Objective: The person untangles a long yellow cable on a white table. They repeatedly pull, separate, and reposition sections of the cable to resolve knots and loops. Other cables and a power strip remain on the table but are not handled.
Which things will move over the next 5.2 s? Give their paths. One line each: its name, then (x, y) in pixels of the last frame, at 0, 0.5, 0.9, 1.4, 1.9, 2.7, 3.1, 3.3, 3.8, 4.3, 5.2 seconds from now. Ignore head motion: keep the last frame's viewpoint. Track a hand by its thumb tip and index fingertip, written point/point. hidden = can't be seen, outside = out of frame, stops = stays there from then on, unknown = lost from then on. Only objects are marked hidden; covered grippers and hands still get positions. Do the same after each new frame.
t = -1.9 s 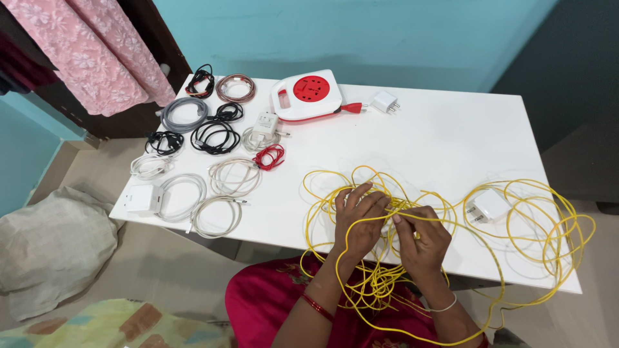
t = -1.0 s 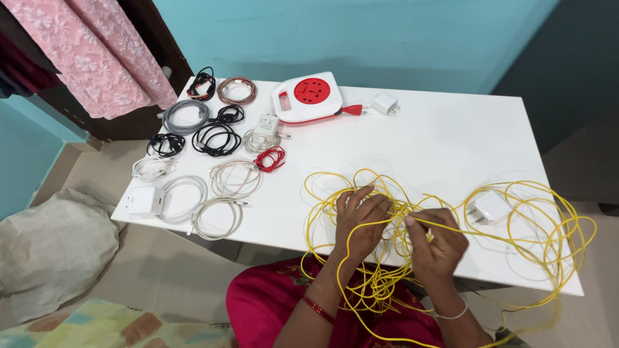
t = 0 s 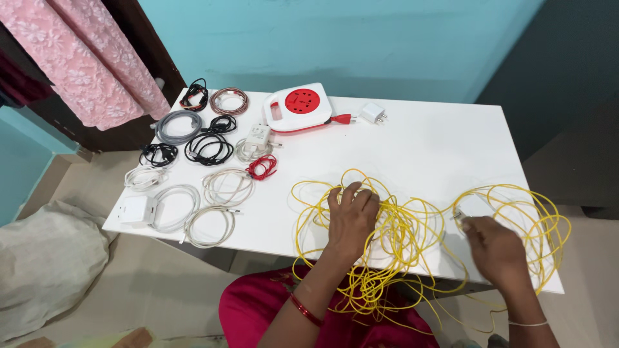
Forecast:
long yellow cable: (389, 235) (394, 240) (392, 239) (391, 240) (394, 244) (369, 235) (378, 244) (387, 250) (379, 247) (366, 214) (383, 215)
left hand: (375, 207)/(377, 197) (390, 216)/(391, 206) (387, 212)/(388, 203) (382, 211)/(379, 205) (388, 215)/(389, 210) (347, 206)/(347, 189) (370, 205)/(373, 187) (388, 212)/(390, 201) (372, 216)/(367, 210) (357, 145)/(351, 149) (375, 185)/(374, 175)
right hand: (465, 227)/(464, 221) (404, 219)/(403, 209) (402, 218)/(405, 216) (427, 217)/(424, 212) (406, 218)/(396, 200) (447, 202)/(448, 200) (421, 213)/(430, 190) (405, 215)/(401, 201) (456, 196)/(453, 192) (380, 232)/(389, 207) (391, 209)/(388, 200)

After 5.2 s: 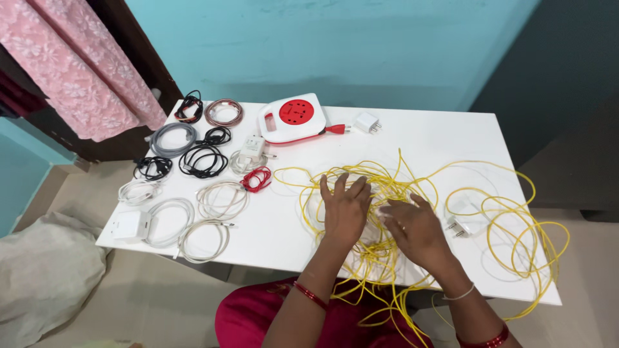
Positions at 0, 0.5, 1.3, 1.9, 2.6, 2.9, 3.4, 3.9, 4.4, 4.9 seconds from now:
left hand: (368, 197)/(368, 187) (366, 204)/(363, 195) (362, 202)/(360, 196) (365, 200)/(362, 195) (368, 197)/(369, 190) (373, 199)/(372, 195) (362, 197)/(359, 192) (361, 198)/(358, 194) (364, 205)/(364, 200) (366, 204)/(361, 199)
right hand: (385, 221)/(382, 212) (380, 209)/(366, 194) (472, 180)/(470, 172) (379, 201)/(373, 195) (419, 188)/(416, 184) (389, 200)/(383, 193) (447, 179)/(447, 179) (397, 204)/(395, 188) (379, 209)/(376, 204) (413, 202)/(411, 199)

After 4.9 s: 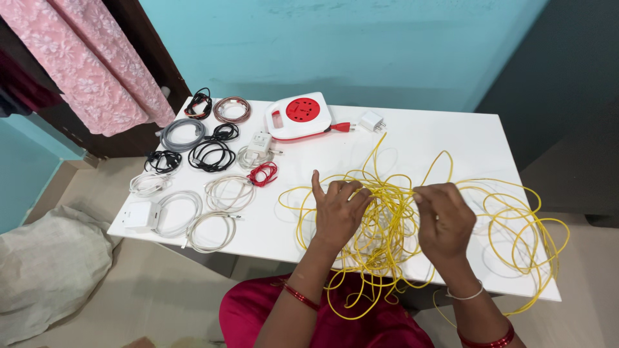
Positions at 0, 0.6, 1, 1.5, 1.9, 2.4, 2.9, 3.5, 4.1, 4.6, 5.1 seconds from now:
long yellow cable: (381, 220) (380, 231) (379, 218) (379, 218) (378, 219) (371, 224) (367, 222) (378, 222) (372, 230) (360, 227) (356, 204)
left hand: (371, 198)/(367, 193) (378, 196)/(377, 192) (354, 188)/(362, 178) (358, 198)/(362, 183) (363, 193)/(368, 187) (362, 203)/(362, 182) (351, 194)/(355, 190) (351, 206)/(360, 192) (368, 205)/(369, 194) (351, 206)/(355, 195) (323, 186)/(325, 175)
right hand: (418, 195)/(416, 192) (393, 199)/(386, 186) (416, 183)/(414, 180) (411, 188)/(412, 187) (405, 200)/(401, 188) (379, 207)/(377, 203) (377, 217)/(380, 213) (442, 189)/(441, 188) (378, 216)/(376, 203) (365, 218)/(363, 214) (425, 209)/(427, 210)

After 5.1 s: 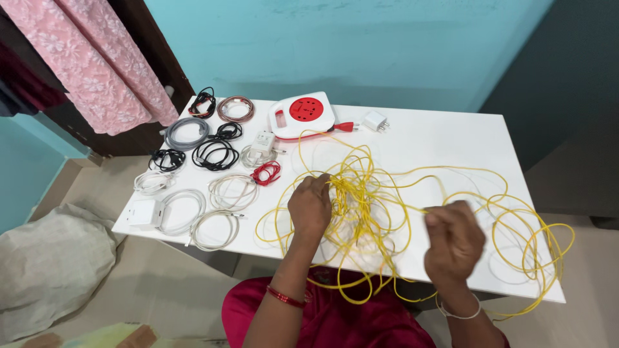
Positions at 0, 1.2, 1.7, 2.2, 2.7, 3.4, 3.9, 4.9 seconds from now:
long yellow cable: (358, 205) (354, 208) (351, 210) (358, 204) (348, 194) (345, 191) (350, 198) (376, 203)
left hand: (325, 187)/(327, 176) (343, 193)/(344, 189) (346, 199)/(347, 193) (348, 194)/(348, 182) (323, 172)/(322, 177) (314, 168)/(313, 188) (331, 180)/(328, 205) (333, 185)/(334, 186)
right hand: (427, 211)/(429, 212) (365, 208)/(369, 196) (360, 206)/(356, 202) (398, 204)/(397, 201) (386, 216)/(388, 217) (396, 194)/(393, 183) (358, 205)/(364, 189) (423, 189)/(426, 179)

